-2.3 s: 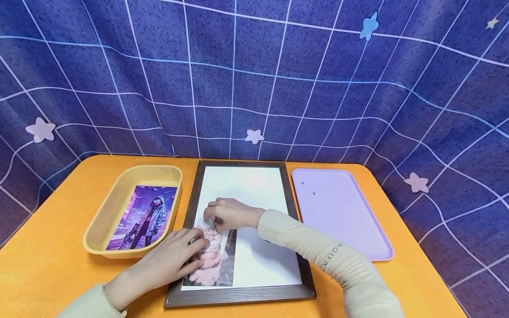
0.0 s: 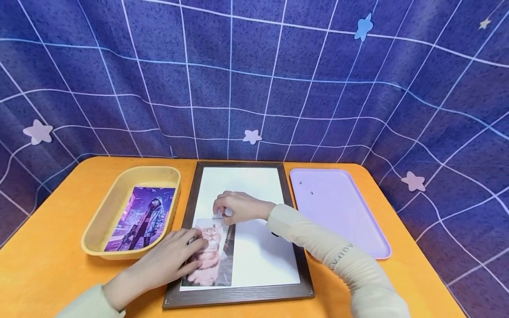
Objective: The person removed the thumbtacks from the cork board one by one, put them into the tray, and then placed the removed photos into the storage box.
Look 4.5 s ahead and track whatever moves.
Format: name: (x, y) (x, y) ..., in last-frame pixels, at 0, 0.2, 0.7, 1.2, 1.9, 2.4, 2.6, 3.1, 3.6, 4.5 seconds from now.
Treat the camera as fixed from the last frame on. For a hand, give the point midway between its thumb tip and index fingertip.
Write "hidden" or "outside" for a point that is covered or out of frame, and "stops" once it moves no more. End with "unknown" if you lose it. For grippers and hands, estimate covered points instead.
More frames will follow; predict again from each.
small metal thumbtack: (218, 215) (224, 211) (252, 198) (281, 188) (301, 187) (302, 190) (302, 191) (302, 192) hidden hidden
right hand: (215, 216) (222, 212) (247, 200) (275, 189) (296, 188) (298, 190) (298, 190) (298, 189) (291, 182) (256, 194)

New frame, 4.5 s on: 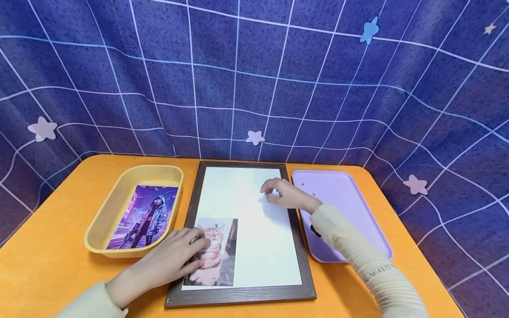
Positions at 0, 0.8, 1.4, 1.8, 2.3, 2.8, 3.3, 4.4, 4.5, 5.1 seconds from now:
left hand: (202, 253) (202, 253) (202, 253) (202, 253) (202, 253) (200, 246) (185, 217) (114, 190) (108, 190) (98, 201)
right hand: (259, 194) (239, 214) (231, 220) (227, 222) stops

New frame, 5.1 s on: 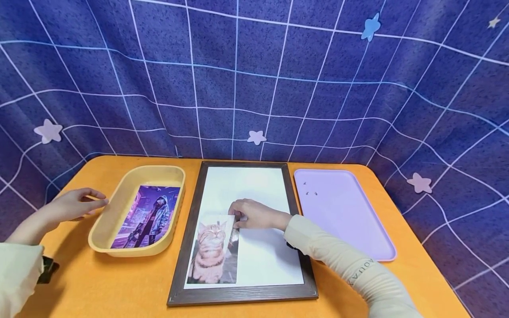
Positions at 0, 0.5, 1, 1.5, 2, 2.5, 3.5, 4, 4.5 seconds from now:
ginger cat photo: (214, 248) (215, 246) (217, 241) (217, 236) (215, 223) (207, 212) (155, 199) (139, 205) (144, 211)
left hand: (101, 201) (105, 208) stops
right hand: (226, 222) (227, 214) (229, 207) (227, 202) (228, 191) (222, 182) (178, 170) (160, 177) (158, 181)

